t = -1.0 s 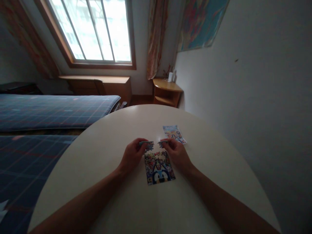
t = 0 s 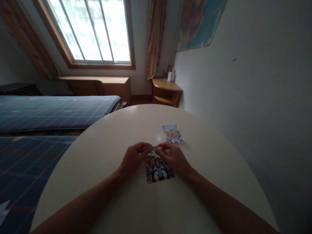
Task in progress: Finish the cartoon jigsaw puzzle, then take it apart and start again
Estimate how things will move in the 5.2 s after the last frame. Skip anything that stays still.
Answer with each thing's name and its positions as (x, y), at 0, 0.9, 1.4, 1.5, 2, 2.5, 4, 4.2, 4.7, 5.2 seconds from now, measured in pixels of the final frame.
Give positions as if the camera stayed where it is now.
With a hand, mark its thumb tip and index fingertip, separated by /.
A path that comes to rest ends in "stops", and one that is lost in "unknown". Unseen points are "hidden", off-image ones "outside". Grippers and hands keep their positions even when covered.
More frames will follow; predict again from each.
left hand: (152, 148)/(151, 147) (153, 149)/(151, 150) (152, 150)/(150, 151) (152, 151)/(151, 150) (152, 152)/(151, 151) (148, 148)/(148, 147) (142, 158)/(141, 157) (142, 157)/(143, 158) (149, 158)/(148, 157) (140, 152)/(147, 151)
right hand: (156, 151)/(156, 149) (158, 150)/(158, 153) (156, 153)/(156, 155) (155, 154)/(156, 155) (156, 152)/(156, 153) (157, 152)/(154, 151) (159, 156)/(157, 149) (156, 159)/(153, 149) (154, 156)/(154, 156) (152, 161)/(151, 152)

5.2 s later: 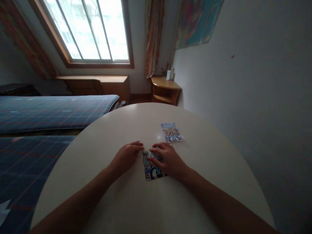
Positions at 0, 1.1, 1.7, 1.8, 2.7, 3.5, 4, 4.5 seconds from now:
left hand: (139, 150)/(145, 149) (148, 157)/(151, 154) (151, 154)/(153, 152) (151, 154)/(152, 154) (144, 152)/(145, 151) (149, 155)/(151, 157) (150, 160)/(152, 157) (145, 152)/(151, 150)
right hand: (151, 159)/(149, 150) (161, 155)/(160, 151) (156, 156)/(156, 156) (156, 157)/(156, 157) (155, 165)/(154, 161) (162, 150)/(161, 147) (161, 156)/(157, 152) (154, 180)/(150, 149)

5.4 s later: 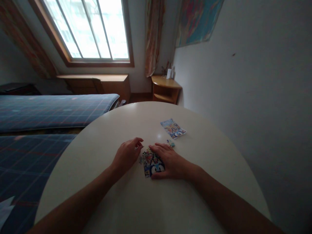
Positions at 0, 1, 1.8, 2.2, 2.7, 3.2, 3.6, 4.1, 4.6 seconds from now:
left hand: (140, 146)/(144, 143) (145, 148)/(146, 146) (151, 148)/(149, 147) (140, 145)/(141, 145) (145, 160)/(143, 155) (145, 151)/(145, 151) (143, 149)/(145, 150) (147, 151)/(151, 148) (151, 159)/(152, 151)
right hand: (153, 180)/(149, 147) (154, 179)/(149, 145) (153, 153)/(152, 155) (165, 145)/(164, 149) (152, 174)/(151, 150) (152, 169)/(151, 150) (154, 159)/(153, 149) (153, 157)/(150, 149) (156, 159)/(155, 148)

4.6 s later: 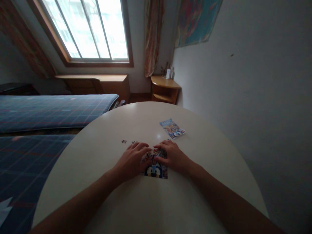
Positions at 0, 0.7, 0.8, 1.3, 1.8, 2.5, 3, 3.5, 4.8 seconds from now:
cartoon jigsaw puzzle: (155, 165) (155, 166) (155, 165) (159, 163) (157, 165) (156, 164) (155, 161) (154, 158) (156, 158)
left hand: (150, 159)/(151, 151) (150, 156)/(148, 155) (150, 155)/(149, 154) (155, 172)/(160, 164) (153, 173)/(155, 166) (152, 171)/(152, 168) (152, 163)/(152, 162) (150, 152)/(150, 154) (153, 148)/(154, 150)
right hand: (155, 159)/(154, 148) (158, 161)/(162, 149) (157, 166)/(161, 150) (161, 162)/(158, 150) (162, 179)/(155, 157) (158, 177)/(157, 163) (156, 165)/(156, 161) (157, 151)/(157, 150) (155, 150)/(159, 145)

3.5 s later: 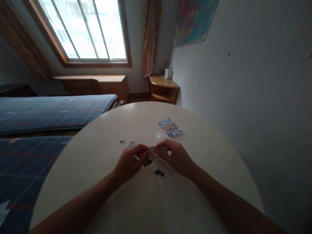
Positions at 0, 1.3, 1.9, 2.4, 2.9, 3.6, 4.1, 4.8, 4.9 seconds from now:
cartoon jigsaw puzzle: (152, 158) (154, 158) (154, 158) (155, 160) (154, 160) (154, 160) (156, 163) (160, 162) (160, 162)
left hand: (149, 152)/(149, 154) (151, 148)/(152, 150) (150, 149)/(151, 149) (148, 149)/(149, 154) (149, 150)/(151, 148) (147, 146)/(146, 149) (153, 151)/(150, 152) (157, 163)/(156, 152) (157, 165)/(156, 152)
right hand: (156, 150)/(155, 149) (153, 150)/(157, 145) (154, 147)/(157, 145) (153, 149)/(156, 147) (151, 151)/(154, 149) (152, 150)/(155, 148) (152, 149)/(153, 148) (154, 145)/(155, 143) (155, 144)/(155, 143)

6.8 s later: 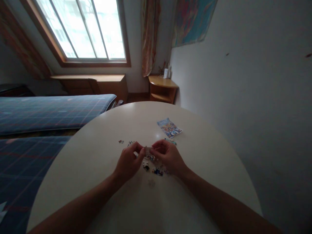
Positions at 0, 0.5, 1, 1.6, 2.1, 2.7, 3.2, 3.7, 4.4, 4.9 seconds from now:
left hand: (145, 149)/(143, 154) (146, 148)/(144, 152) (147, 149)/(147, 149) (137, 144)/(138, 144) (147, 156)/(147, 157) (153, 166)/(155, 162) (153, 165)/(156, 155) (151, 157)/(153, 157) (145, 148)/(147, 148) (150, 154)/(149, 157)
right hand: (149, 151)/(153, 148) (148, 153)/(151, 151) (151, 151)/(153, 148) (157, 146)/(155, 144) (156, 156)/(155, 156) (161, 174)/(163, 164) (163, 163)/(160, 163) (157, 163)/(156, 156) (152, 155)/(153, 159) (151, 156)/(154, 161)

